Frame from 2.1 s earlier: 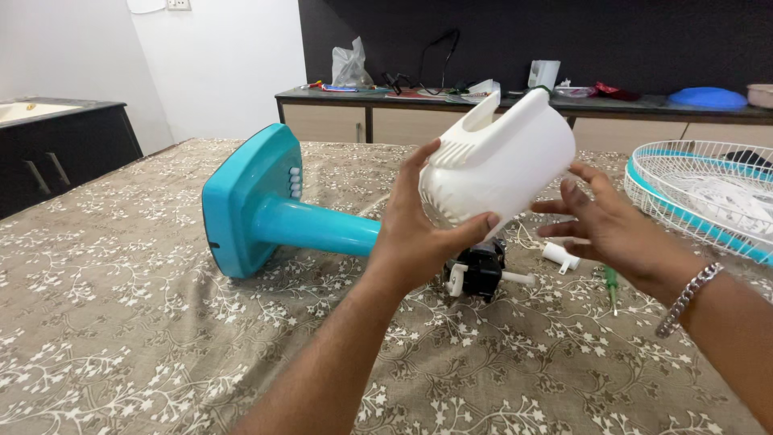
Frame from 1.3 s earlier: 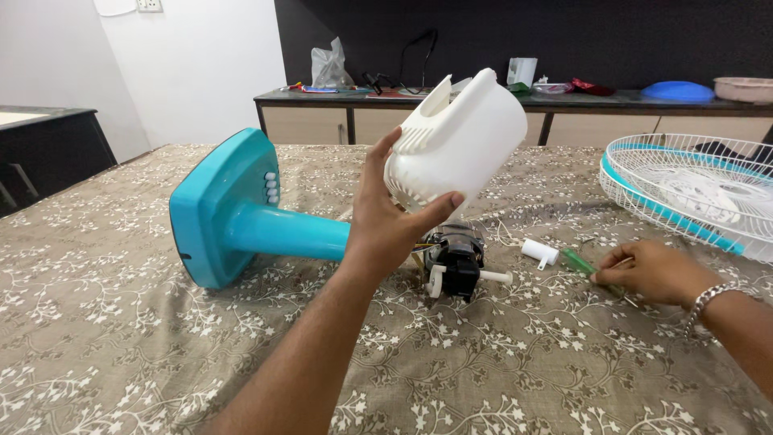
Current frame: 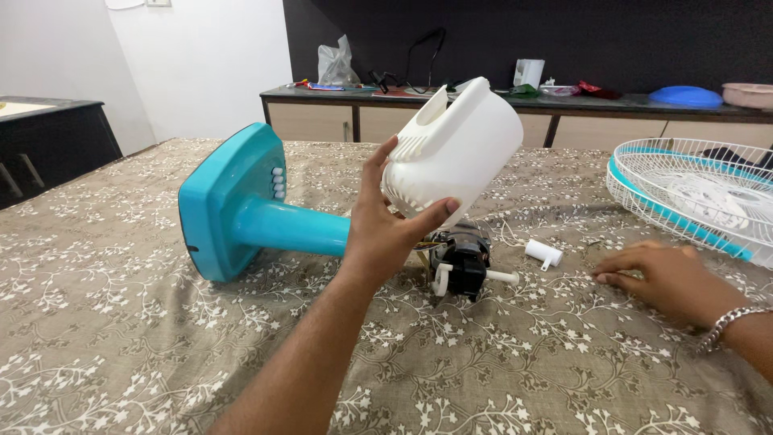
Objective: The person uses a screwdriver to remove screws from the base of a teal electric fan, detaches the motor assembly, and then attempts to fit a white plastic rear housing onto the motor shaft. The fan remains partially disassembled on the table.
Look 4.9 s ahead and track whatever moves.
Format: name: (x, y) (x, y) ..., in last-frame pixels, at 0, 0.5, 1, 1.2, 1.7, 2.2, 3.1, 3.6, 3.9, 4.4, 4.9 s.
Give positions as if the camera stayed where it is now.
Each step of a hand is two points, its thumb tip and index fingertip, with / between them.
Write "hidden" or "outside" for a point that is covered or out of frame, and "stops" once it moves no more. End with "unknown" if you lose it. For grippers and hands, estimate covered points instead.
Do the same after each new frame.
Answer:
white plastic motor housing: (454, 153) (453, 152) (494, 165) (497, 174) (583, 152) (577, 188) (601, 202) (562, 210) (539, 255) (476, 272) (447, 258)
teal fan body with motor: (286, 226) (286, 226) (286, 226) (286, 226) (286, 226) (289, 225) (286, 222) (264, 210) (240, 211) (232, 179) (234, 214)
left hand: (455, 206)/(389, 140) (453, 204)/(386, 139) (485, 233)/(429, 141) (488, 253)/(434, 134) (333, 232)/(304, 244) (402, 232)/(398, 244) (389, 221)/(391, 233) (351, 183)/(363, 195) (328, 178)/(341, 189) (355, 187)/(351, 191) (345, 198)/(352, 206)
right hand: (604, 286)/(597, 280) (628, 256)/(623, 251) (563, 204)/(559, 156) (546, 187)/(526, 173) (668, 172)/(577, 177) (663, 178)/(599, 174) (663, 183)/(588, 179) (604, 190)/(548, 197) (565, 233)/(557, 230) (494, 258)/(509, 238) (452, 249)/(488, 230)

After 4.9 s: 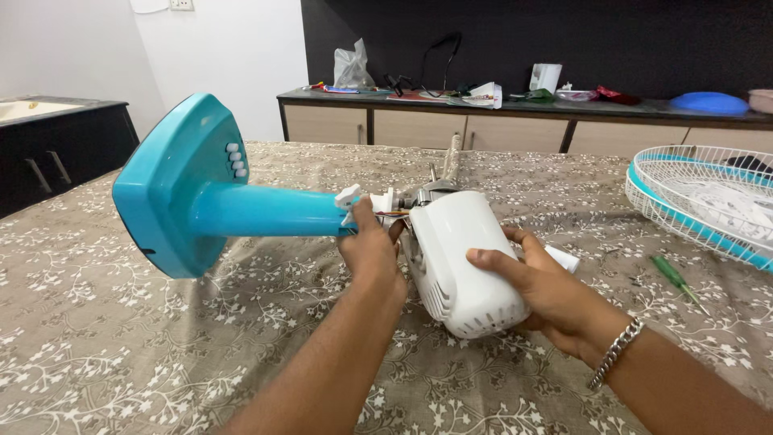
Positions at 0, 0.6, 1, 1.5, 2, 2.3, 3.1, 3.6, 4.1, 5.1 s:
white plastic motor housing: (465, 262) (471, 266) (455, 264) (451, 250) (448, 235) (440, 233) (479, 215) (461, 233) (484, 226) (473, 232)
teal fan body with motor: (260, 210) (280, 219) (271, 235) (256, 244) (239, 234) (228, 231) (281, 211) (279, 199) (267, 180) (283, 226)
left hand: (363, 200)/(370, 208) (377, 216)/(388, 221) (332, 222)/(369, 232) (318, 228)/(352, 227) (297, 216)/(344, 203) (284, 211)/(334, 191) (323, 186)/(366, 204) (308, 167)/(356, 182) (330, 158)/(362, 177) (360, 213)/(366, 296)
right hand: (471, 253)/(507, 236) (478, 239)/(498, 241) (465, 307)/(481, 227) (463, 309)/(492, 232) (464, 286)/(492, 223) (453, 299)/(494, 223) (492, 276)/(531, 199) (447, 315)/(529, 207) (491, 292)/(543, 204) (516, 243)/(507, 215)

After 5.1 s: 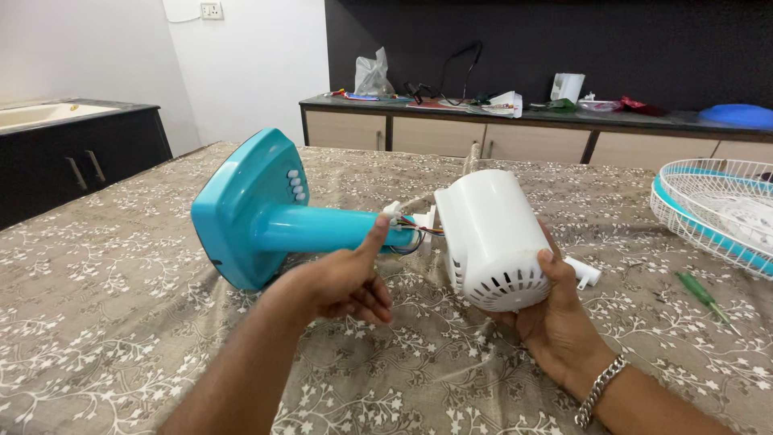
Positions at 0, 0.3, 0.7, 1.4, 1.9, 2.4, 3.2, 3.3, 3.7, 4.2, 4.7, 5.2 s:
white plastic motor housing: (493, 239) (494, 240) (500, 236) (497, 239) (499, 240) (490, 239) (489, 240) (488, 239) (480, 240) (485, 241) (463, 267) (545, 263)
teal fan body with motor: (308, 230) (303, 235) (282, 229) (274, 237) (288, 238) (289, 239) (293, 235) (293, 235) (283, 216) (284, 204) (275, 229) (247, 232)
left hand: (380, 218)/(384, 300) (432, 158)/(405, 180) (494, 144)/(479, 172) (495, 157)/(487, 165) (424, 101)/(421, 136) (368, 237)/(379, 267) (338, 214)/(359, 211) (336, 212)/(361, 209) (332, 194)/(364, 192) (344, 182)/(365, 187) (332, 203)/(345, 207) (293, 201)/(311, 204)
right hand: (537, 252)/(527, 223) (541, 260)/(536, 222) (547, 275)/(545, 219) (534, 279)/(540, 218) (539, 273)/(540, 221) (528, 266)/(533, 219) (523, 261)/(528, 219) (520, 262)/(529, 218) (500, 275)/(525, 215) (522, 263)/(533, 230) (455, 318)/(476, 246) (584, 288)/(564, 214)

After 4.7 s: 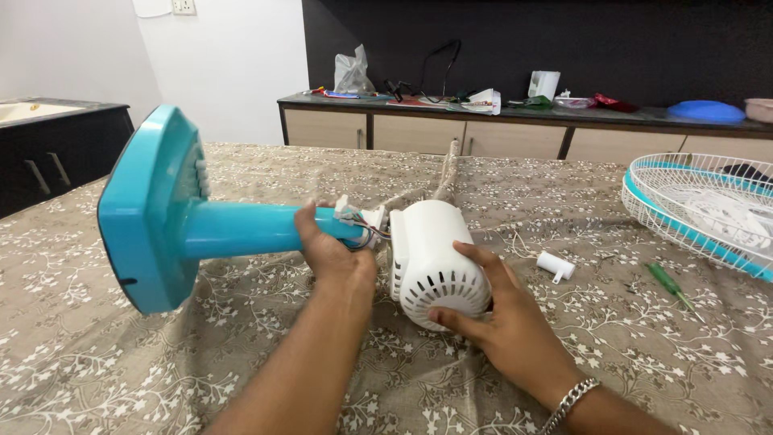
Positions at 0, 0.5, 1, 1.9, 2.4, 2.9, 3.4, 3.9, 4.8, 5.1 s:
white plastic motor housing: (438, 263) (518, 256) (495, 218) (481, 224) stops
teal fan body with motor: (248, 230) (219, 234) (236, 236) (239, 222) (241, 245) (241, 260) (253, 270) stops
left hand: (307, 201)/(321, 205) (267, 200)/(286, 203) (277, 205)/(305, 208) (293, 192)/(304, 201) (298, 214)/(308, 221) (303, 226)/(314, 233) (322, 234)/(342, 234) (321, 231)/(360, 233) stops
right hand: (433, 314)/(452, 241) (557, 280)/(538, 208) (487, 250)/(508, 194) (462, 265)/(470, 250) (467, 264)/(464, 256) (478, 255)/(503, 259) (492, 258)/(500, 259) (501, 257)/(504, 258) (631, 286)/(621, 283) (643, 275)/(634, 268)

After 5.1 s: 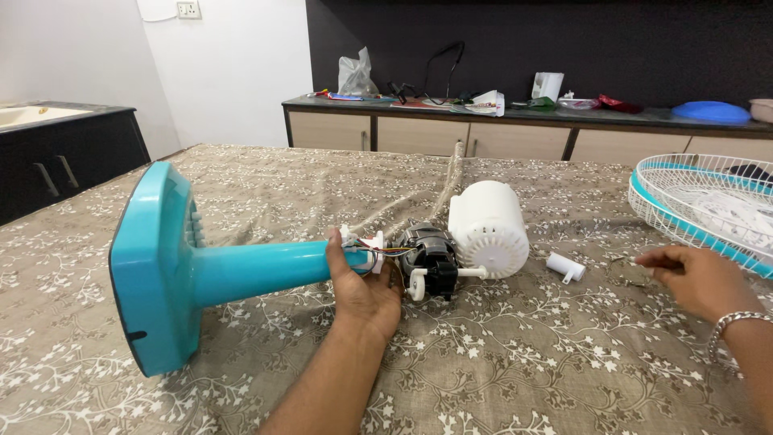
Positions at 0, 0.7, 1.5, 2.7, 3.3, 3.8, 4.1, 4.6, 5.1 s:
teal fan body with motor: (262, 268) (259, 268) (262, 269) (262, 264) (266, 265) (268, 249) stops
small metal screw: (635, 284) (635, 284) (622, 286) (621, 286) (617, 248) (507, 248) (482, 243) (433, 225) (424, 238)
left hand: (330, 234)/(368, 236) (330, 235)/(364, 237) (331, 235)/(364, 237) (366, 228)/(368, 235) (402, 248)/(383, 241) (397, 241)/(366, 237) stops
right hand: (653, 279)/(644, 272) (645, 285)/(644, 284) (625, 293)/(626, 290) (620, 288)/(630, 292) (612, 251)/(621, 263) (517, 245)/(510, 250) (488, 239)/(482, 247) (446, 221)/(443, 220) (443, 230)/(441, 231)

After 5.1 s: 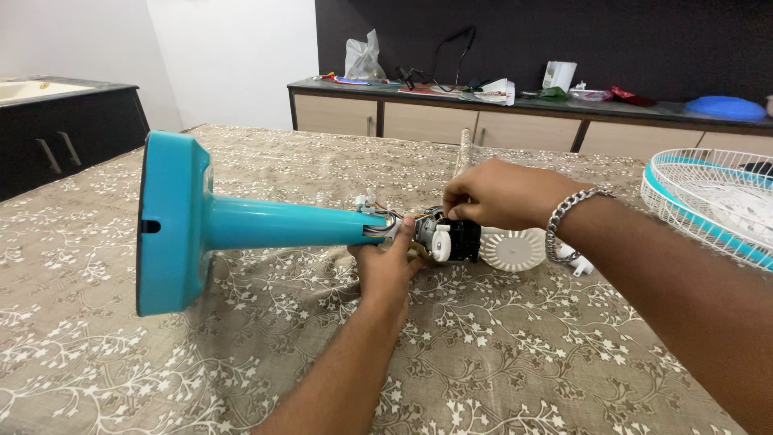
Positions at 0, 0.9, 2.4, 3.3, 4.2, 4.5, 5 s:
green screwdriver: hidden hidden (684, 258) (489, 211) (488, 231) stops
right hand: (455, 214)/(452, 216) (449, 215)/(452, 208) (665, 259)/(682, 262) (483, 223)/(491, 203) (480, 250)/(475, 225) stops

